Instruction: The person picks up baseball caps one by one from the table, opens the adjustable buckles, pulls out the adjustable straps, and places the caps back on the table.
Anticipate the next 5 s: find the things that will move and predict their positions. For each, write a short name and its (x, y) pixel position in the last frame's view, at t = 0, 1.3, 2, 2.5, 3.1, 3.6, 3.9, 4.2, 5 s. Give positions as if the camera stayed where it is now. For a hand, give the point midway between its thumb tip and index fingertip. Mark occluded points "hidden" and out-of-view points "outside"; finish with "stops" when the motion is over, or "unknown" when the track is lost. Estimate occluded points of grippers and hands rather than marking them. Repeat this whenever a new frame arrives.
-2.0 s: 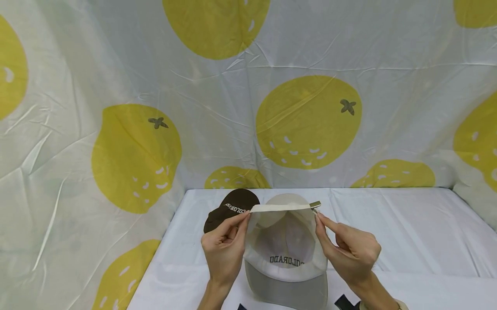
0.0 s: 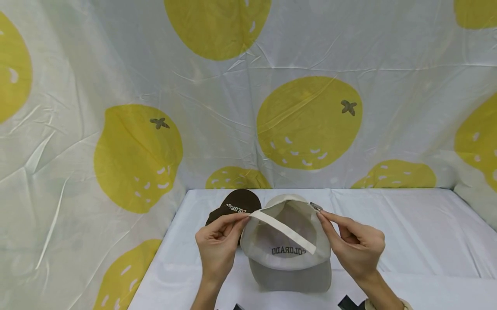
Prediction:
left hand: (243, 219) (244, 220) (244, 221) (251, 230) (243, 253) (246, 274) (247, 268) (248, 242) (255, 225)
right hand: (319, 216) (313, 219) (312, 222) (312, 220) (313, 232) (325, 256) (327, 260) (326, 264) (325, 284)

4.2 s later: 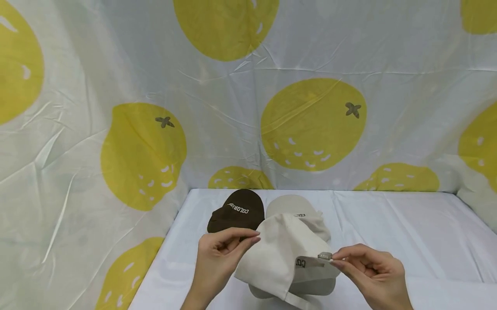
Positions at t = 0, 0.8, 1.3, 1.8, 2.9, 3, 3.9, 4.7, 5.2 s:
left hand: (253, 240) (260, 224) (262, 227) (263, 229) (265, 232) (266, 233) (277, 251) (301, 260) (343, 238)
right hand: (331, 263) (330, 283) (327, 290) (324, 300) (323, 286) (320, 274) (307, 266) (338, 267) (380, 240)

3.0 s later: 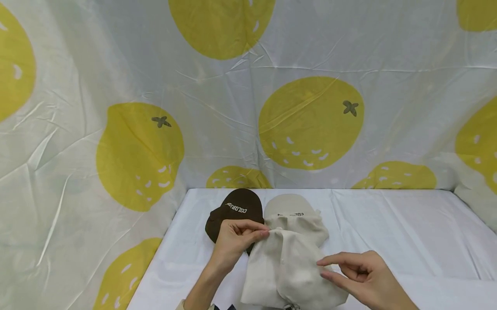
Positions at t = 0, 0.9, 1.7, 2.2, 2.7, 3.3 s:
left hand: (264, 233) (275, 251) (299, 259) (341, 237) (367, 199) (376, 173)
right hand: (318, 273) (305, 265) (336, 267) (378, 239) (396, 198) (401, 169)

